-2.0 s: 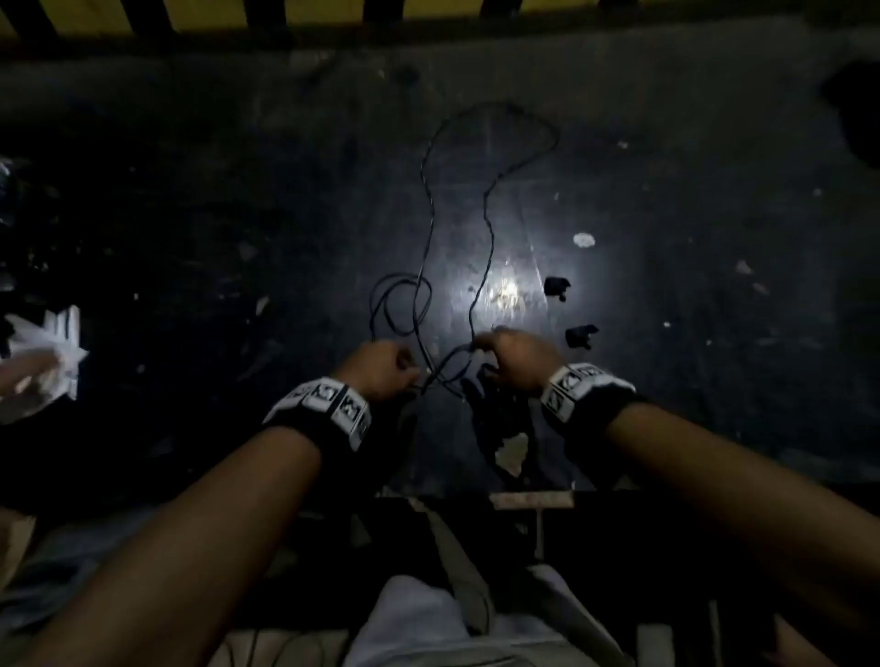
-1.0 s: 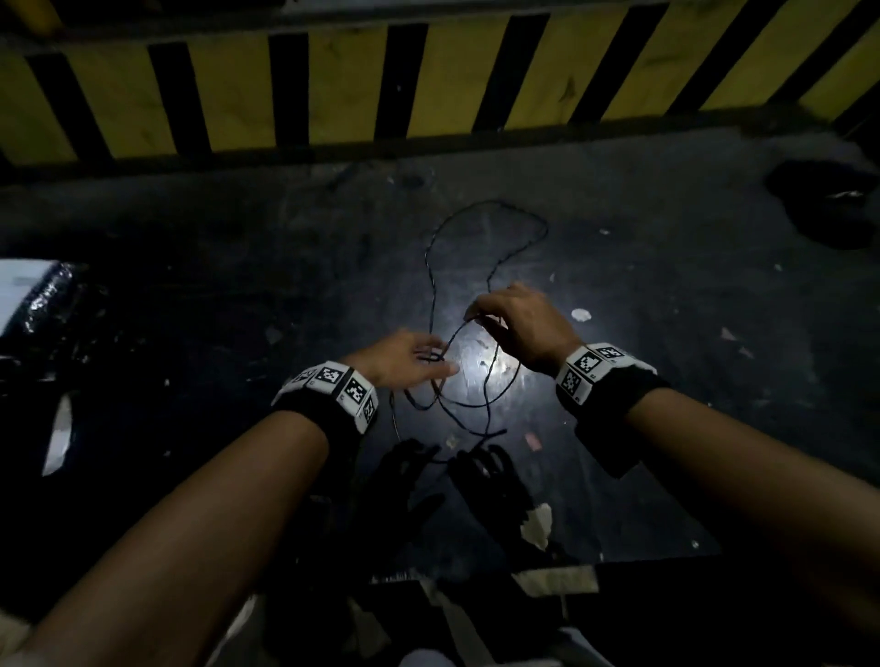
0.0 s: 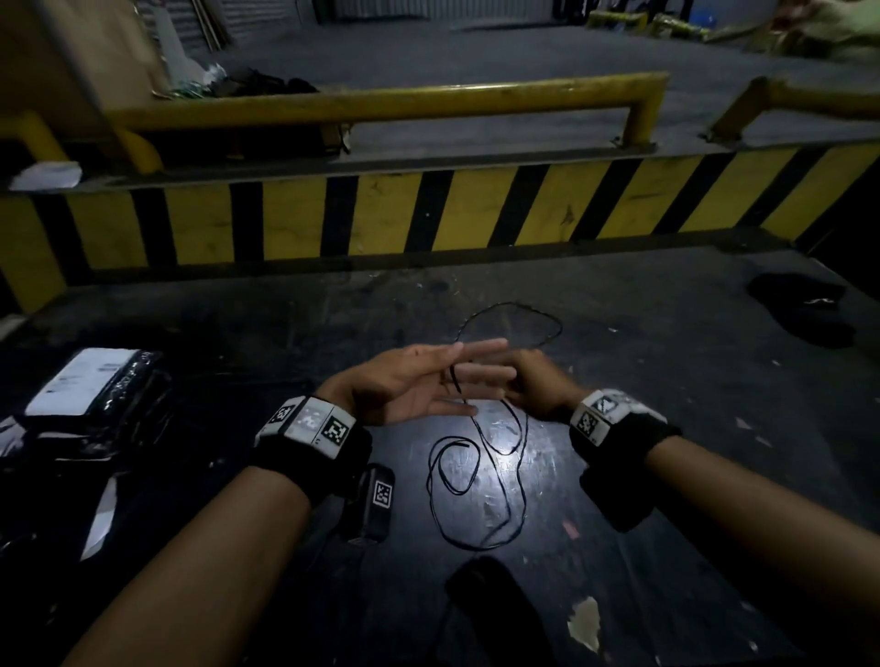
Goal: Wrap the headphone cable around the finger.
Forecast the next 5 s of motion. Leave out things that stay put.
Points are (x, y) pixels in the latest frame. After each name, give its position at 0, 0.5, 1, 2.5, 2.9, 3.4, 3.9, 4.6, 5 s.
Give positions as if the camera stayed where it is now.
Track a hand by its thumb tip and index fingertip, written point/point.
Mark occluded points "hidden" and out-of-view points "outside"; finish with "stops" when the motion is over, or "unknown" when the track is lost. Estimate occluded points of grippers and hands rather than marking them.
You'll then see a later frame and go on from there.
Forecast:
black headphone cable: (478, 433) (479, 442) (483, 457) (467, 474) (466, 474) (498, 431) (497, 421) (528, 430) (520, 424)
left hand: (464, 349)/(498, 351) (446, 336)/(477, 328) (467, 394)/(492, 391) (434, 363)/(464, 363) (445, 369)/(483, 368) (473, 326)/(510, 323) (463, 289)/(481, 282) (520, 350)/(531, 350) (505, 345)/(541, 347)
right hand: (489, 384)/(481, 384) (476, 468)/(465, 477) (483, 327)/(467, 327) (451, 372)/(448, 367) (438, 313)/(435, 307) (475, 322)/(476, 335) (477, 419)/(486, 431) (503, 312)/(494, 307) (484, 309)/(478, 302)

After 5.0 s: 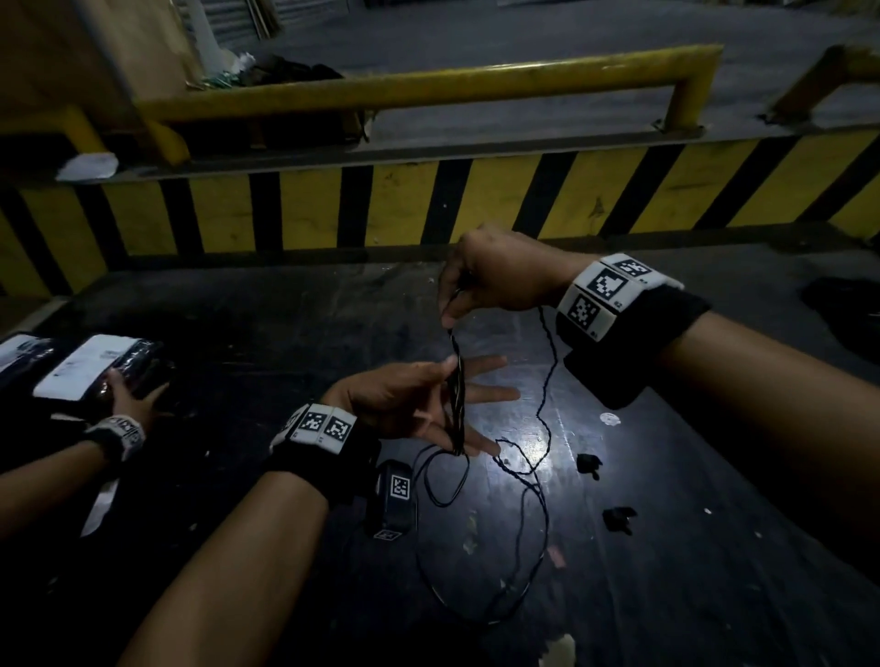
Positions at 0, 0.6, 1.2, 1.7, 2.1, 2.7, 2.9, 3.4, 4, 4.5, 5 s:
black headphone cable: (474, 454) (454, 415) (458, 446) (452, 431) (450, 429) (434, 409) (433, 409) (440, 422) (447, 419) (430, 357) (425, 375)
left hand: (463, 365)/(509, 367) (431, 304)/(478, 286) (423, 343)/(452, 339) (448, 372)/(477, 369) (444, 353)/(488, 350) (418, 321)/(453, 311) (413, 329)/(445, 321) (438, 365)/(455, 370) (456, 375)/(494, 381) (420, 301)/(461, 283) (412, 322)/(441, 307)
right hand: (444, 322)/(440, 314) (453, 409)/(455, 424) (451, 391)/(457, 394) (425, 341)/(426, 318) (441, 332)/(439, 336) (435, 431)/(435, 445) (433, 433)/(455, 451) (455, 356)/(446, 370) (428, 333)/(429, 340) (432, 417)/(460, 446) (437, 421)/(456, 439)

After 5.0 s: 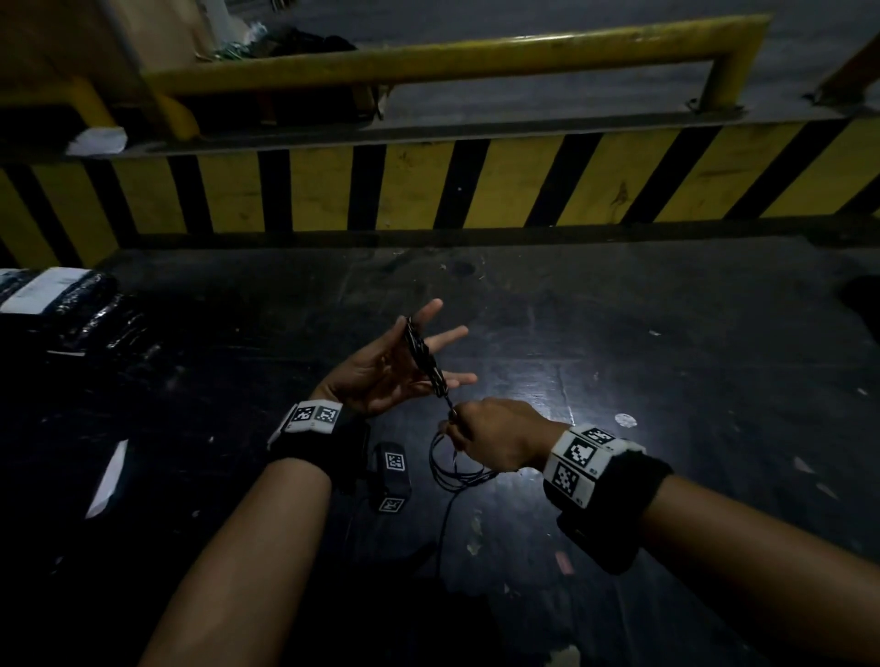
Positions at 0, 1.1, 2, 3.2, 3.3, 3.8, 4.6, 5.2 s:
black headphone cable: (433, 374) (432, 422) (425, 411) (426, 427) (419, 428) (416, 399) (408, 394) (422, 423)
left hand: (420, 318)/(452, 301) (434, 377)/(449, 384) (426, 365)/(468, 363) (436, 396)/(458, 395) (426, 394)/(457, 397) (408, 357)/(460, 362) (403, 346)/(433, 345) (432, 393)/(459, 390)
right hand: (444, 424)/(464, 442) (458, 382)/(439, 377) (457, 381)/(451, 390) (422, 357)/(422, 345) (410, 352)/(411, 336) (438, 383)/(450, 388) (439, 431)/(434, 434) (420, 338)/(413, 345)

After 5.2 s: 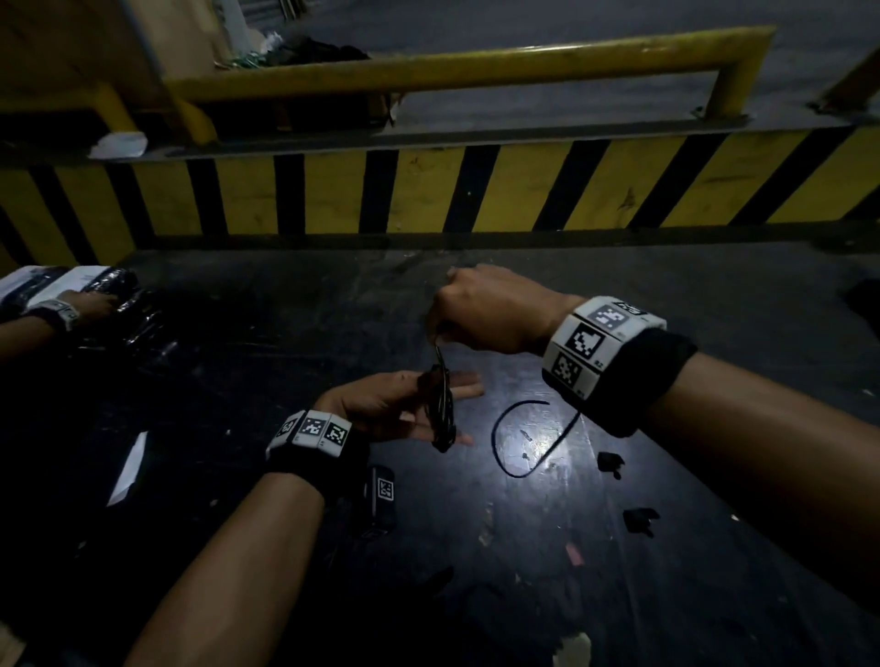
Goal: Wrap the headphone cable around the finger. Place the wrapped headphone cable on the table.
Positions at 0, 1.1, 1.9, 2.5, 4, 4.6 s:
black headphone cable: (441, 408) (417, 364) (439, 423) (447, 414) (447, 394) (495, 397)
left hand: (452, 379)/(476, 380) (414, 325)/(449, 323) (452, 394)/(472, 401) (446, 363)/(492, 368) (431, 377)/(424, 395) (474, 389)/(483, 408)
right hand: (440, 327)/(433, 335) (451, 457)/(449, 460) (448, 359)/(448, 366) (467, 375)/(462, 388) (465, 396)/(464, 413) (504, 390)/(505, 397)

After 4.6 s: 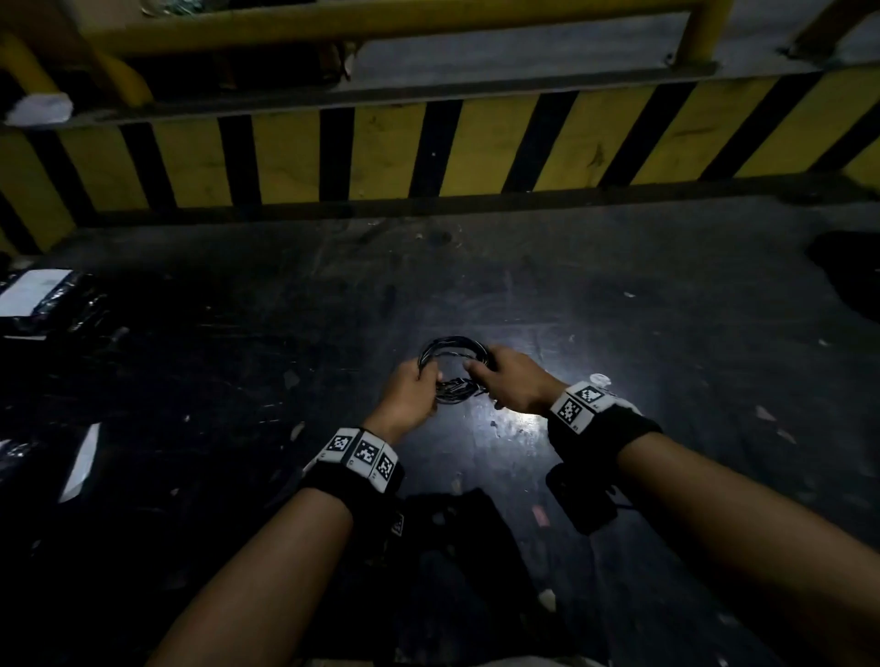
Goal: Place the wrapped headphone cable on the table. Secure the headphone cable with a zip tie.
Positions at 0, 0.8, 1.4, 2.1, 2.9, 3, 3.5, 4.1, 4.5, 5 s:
black headphone cable: (455, 369) (493, 393) (513, 405) (529, 406) (541, 410) (544, 413) (545, 425) (551, 449) (549, 456) (536, 458)
small black cable clip: (603, 479) (603, 479) (603, 479) (603, 479) (603, 479) (603, 479) (601, 472) (599, 464) (582, 442) (566, 438)
left hand: (434, 362)/(443, 381) (477, 376)/(476, 389) (497, 385)/(497, 403) (528, 393)/(532, 398) (548, 379)/(546, 385) (558, 378)/(551, 387) (550, 388)/(549, 400) (556, 416)/(556, 426) (556, 423)/(560, 433) (544, 421)/(547, 435)
right hand: (464, 362)/(466, 368) (497, 381)/(491, 385) (517, 398)/(516, 397) (547, 403)/(545, 394) (543, 414)/(548, 409) (545, 414)/(549, 412) (613, 422)/(606, 429) (584, 480)/(592, 476) (565, 441)/(569, 443) (574, 411)/(552, 430)

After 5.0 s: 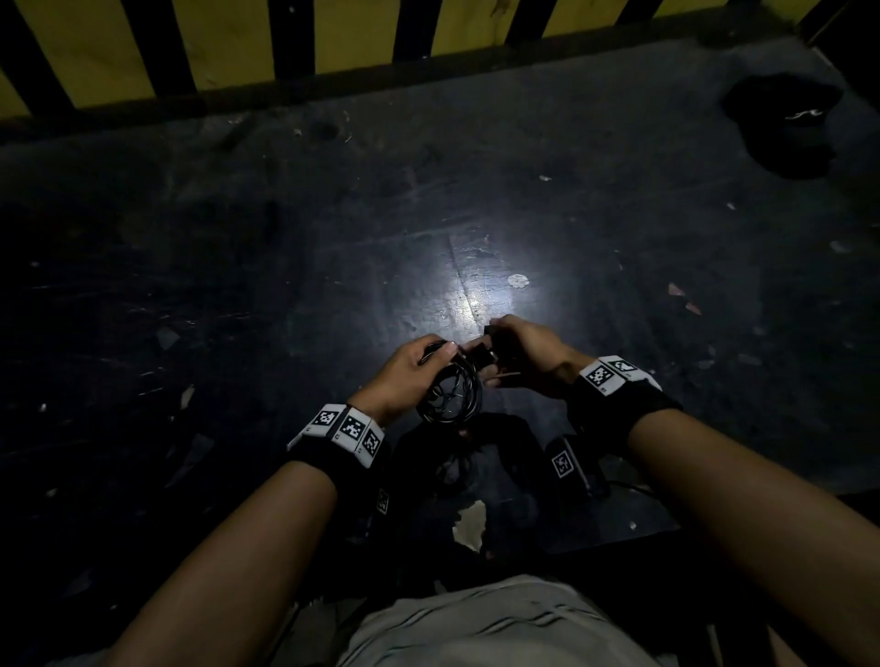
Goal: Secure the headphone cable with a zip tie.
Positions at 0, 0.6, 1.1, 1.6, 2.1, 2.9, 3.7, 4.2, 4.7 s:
black headphone cable: (450, 384) (456, 390) (475, 383) (490, 375) (538, 357) (537, 368) (533, 369) (465, 367) (451, 385)
small black cable clip: (478, 358) (471, 367) (500, 365) (518, 351) (564, 329) (562, 337) (567, 345) (490, 336) (471, 355)
small black cable clip: (491, 331) (491, 331) (491, 331) (491, 331) (491, 331) (480, 353) (476, 365) (423, 366) (412, 374)
left hand: (453, 343)/(459, 356) (457, 348)/(456, 357) (453, 380)/(454, 363) (475, 368)/(474, 352) (498, 329)/(500, 333) (498, 362)/(486, 363) (459, 363)/(467, 360) (424, 371)/(425, 360) (410, 384)/(406, 371)
right hand: (485, 326)/(466, 349) (460, 370)/(470, 360) (473, 370)/(483, 357) (498, 366)/(506, 363) (545, 343)/(551, 337) (547, 353)/(552, 345) (539, 361)/(547, 357) (466, 357)/(473, 349) (452, 376)/(457, 365)

